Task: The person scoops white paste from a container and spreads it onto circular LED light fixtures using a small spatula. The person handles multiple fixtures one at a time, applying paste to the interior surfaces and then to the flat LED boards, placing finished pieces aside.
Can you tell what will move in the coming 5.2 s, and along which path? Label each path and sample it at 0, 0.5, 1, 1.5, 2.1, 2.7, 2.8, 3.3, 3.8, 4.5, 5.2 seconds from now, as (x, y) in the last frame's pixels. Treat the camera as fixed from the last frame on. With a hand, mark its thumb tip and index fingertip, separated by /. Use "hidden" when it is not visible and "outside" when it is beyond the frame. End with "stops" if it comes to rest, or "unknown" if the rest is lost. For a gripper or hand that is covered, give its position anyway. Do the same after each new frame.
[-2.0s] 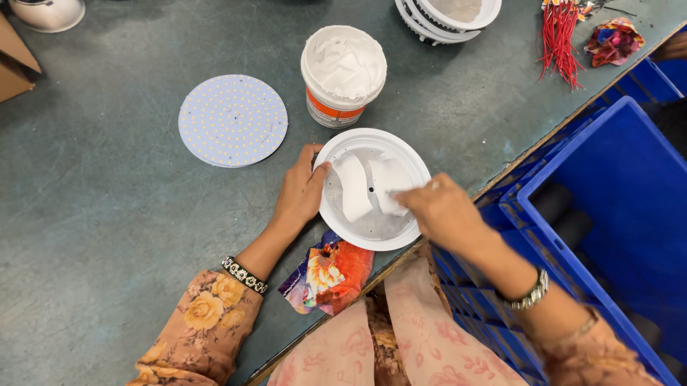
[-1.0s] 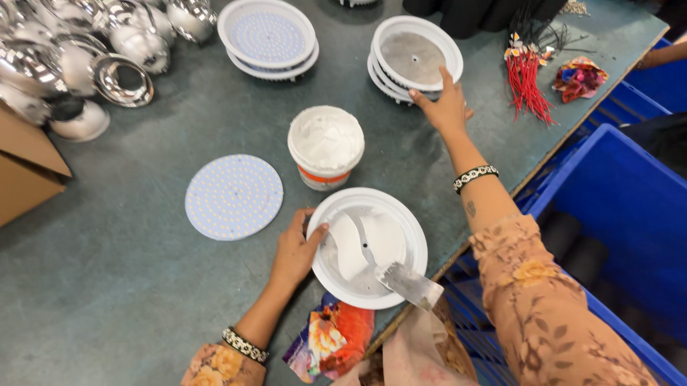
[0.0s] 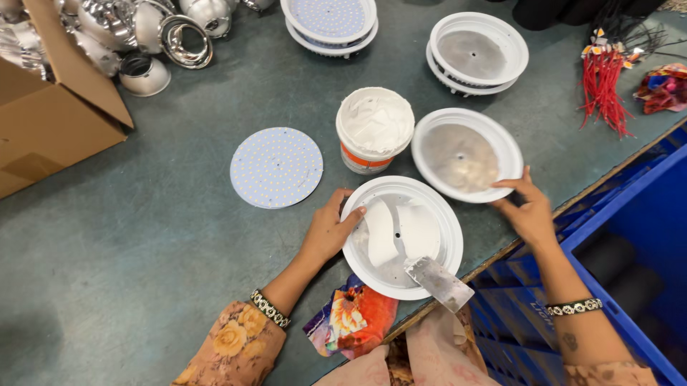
round white light housing: (400, 237) (402, 238) (402, 238) (405, 236) (403, 240) (395, 236) (394, 238) (385, 238) (387, 238) (389, 238) (406, 236)
round white light housing: (478, 49) (486, 41) (493, 61) (489, 138) (501, 135) (509, 126) (517, 129) (497, 130) (490, 131) (477, 133) (474, 138)
right hand: (491, 201)/(497, 181) (471, 96)/(489, 65) (513, 79)/(517, 78) (495, 181)/(488, 179) (504, 196)/(518, 177) (538, 149)/(536, 126) (546, 151)/(544, 123) (543, 145)/(540, 129) (541, 144)/(537, 128) (538, 143)/(535, 129) (527, 104)/(533, 83)

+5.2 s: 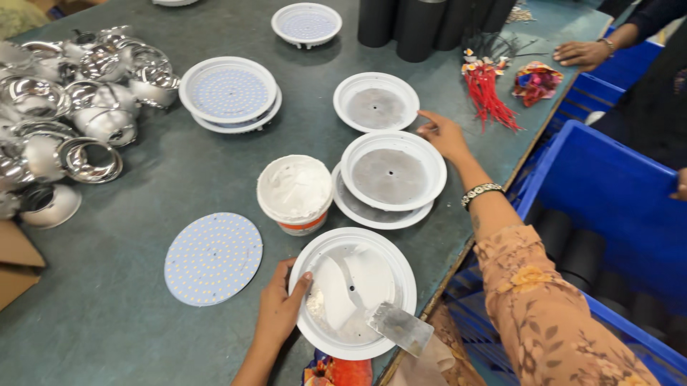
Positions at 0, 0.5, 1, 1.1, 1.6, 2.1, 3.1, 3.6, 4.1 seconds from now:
round white light housing: (392, 170) (394, 172) (400, 164) (411, 161) (554, 207) (628, 228) hidden hidden hidden
right hand: (423, 131)/(420, 113) (429, 161)/(430, 168) (438, 171)/(433, 173) (448, 177)/(442, 176) (554, 249)/(546, 251) (598, 260)/(581, 255) (369, 222)/(343, 223) (393, 192)/(393, 190) (424, 375)/(401, 333)

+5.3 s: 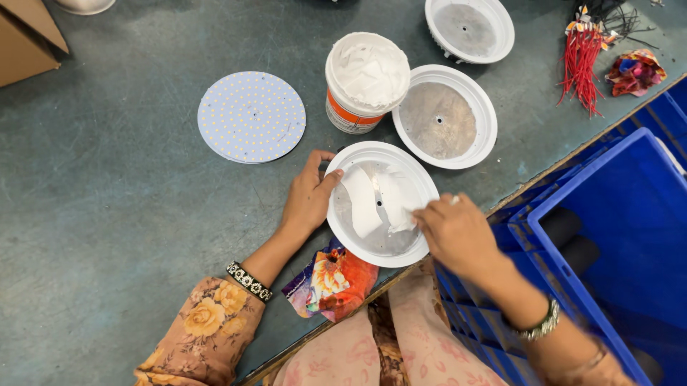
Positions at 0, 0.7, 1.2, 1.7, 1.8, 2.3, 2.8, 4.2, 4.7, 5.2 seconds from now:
small metal spatula: (414, 219) (386, 170) (381, 192) (367, 171) (368, 167) (383, 181) (389, 185) (398, 201) (368, 183) (385, 183)
right hand: (415, 223)/(414, 216) (385, 174)/(383, 168) (384, 195)/(379, 187) (372, 176)/(368, 169) (371, 171)/(366, 164) (390, 187)/(383, 180) (395, 181)/(388, 174) (400, 207)/(395, 200) (371, 186)/(368, 180) (396, 189)/(387, 181)

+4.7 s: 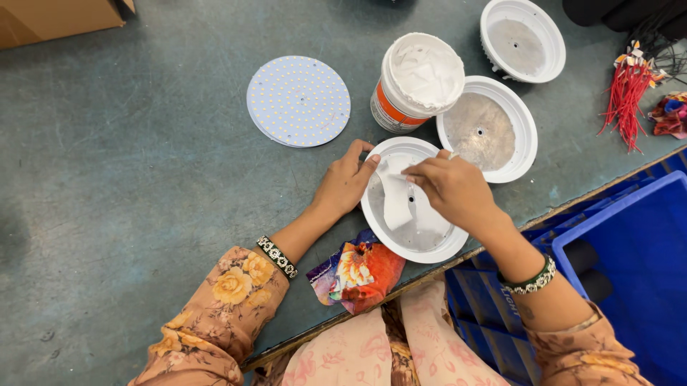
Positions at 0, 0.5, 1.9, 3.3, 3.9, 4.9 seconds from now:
small metal spatula: (406, 177) (422, 181) (409, 162) (432, 223) (408, 226) (478, 213)
left hand: (376, 156)/(372, 151) (376, 154)/(372, 151) (378, 157)/(373, 156) (374, 156)/(375, 154) (376, 155)/(375, 154) (394, 170)/(387, 159)
right hand: (412, 180)/(409, 174) (434, 187)/(427, 178) (412, 163)/(409, 159) (464, 229)/(429, 227) (431, 239)/(404, 226) (479, 214)/(476, 203)

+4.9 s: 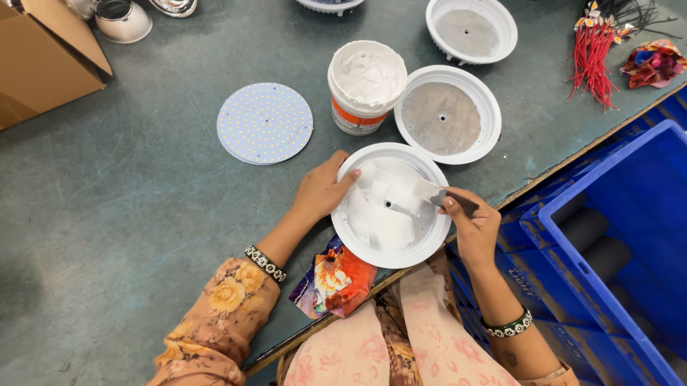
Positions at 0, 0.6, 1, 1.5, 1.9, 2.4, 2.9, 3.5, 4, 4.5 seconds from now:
small metal spatula: (444, 198) (396, 181) (396, 183) (372, 204) (383, 160) (397, 179) (373, 217) (423, 199) (432, 167) (385, 52)
round white light housing: (390, 204) (364, 186) (358, 181) (357, 178) (357, 178) (357, 178) (350, 179) (356, 183) stops
flat round LED board: (265, 123) (265, 123) (265, 123) (265, 123) (265, 123) (265, 123) (265, 123) (264, 116) (164, 97) (275, 157)
left hand: (356, 170)/(350, 160) (324, 167)/(317, 160) (318, 164)/(310, 158) (314, 157)/(309, 157) (312, 157)/(309, 156) (309, 157)/(309, 156) (305, 152)/(304, 151) (314, 141)/(282, 95) (126, 89)/(136, 85) (209, 143)/(239, 134)
right hand: (444, 199)/(442, 189) (405, 199)/(389, 184) (412, 192)/(395, 181) (386, 218)/(369, 205) (401, 169)/(386, 161) (410, 188)/(396, 180) (384, 226)/(375, 214) (432, 201)/(426, 192) (452, 162)/(446, 156) (390, 51)/(386, 44)

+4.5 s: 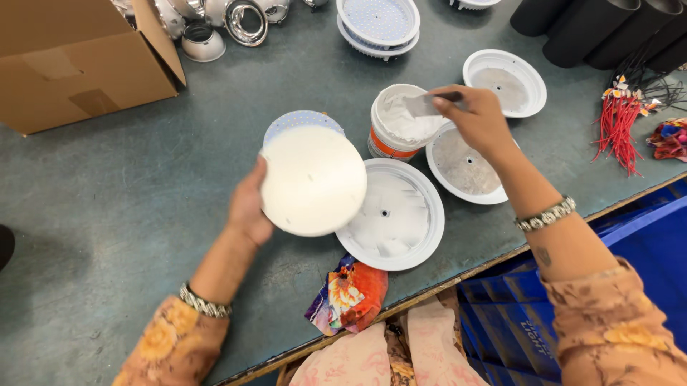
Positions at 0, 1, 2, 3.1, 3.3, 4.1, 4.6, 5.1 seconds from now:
small metal spatula: (429, 104) (436, 96) (441, 138) (409, 102) (403, 101) (473, 153) (470, 146) (462, 157)
flat round LED board: (312, 180) (370, 211) (365, 209) (348, 189) (348, 188) (321, 168) (318, 163) (315, 161)
left hand: (261, 160)/(286, 155) (324, 190)/(357, 191) (324, 182)/(362, 181) (300, 168)/(339, 160) (300, 169)/(339, 160) (267, 152)/(308, 139) (262, 152)/(302, 139) (261, 150)/(301, 135)
right hand: (434, 104)/(430, 97) (442, 94)/(435, 87) (455, 138)/(443, 125) (403, 95)/(411, 93) (397, 96)/(395, 94) (477, 147)/(477, 141) (475, 139)/(471, 135) (466, 150)/(464, 146)

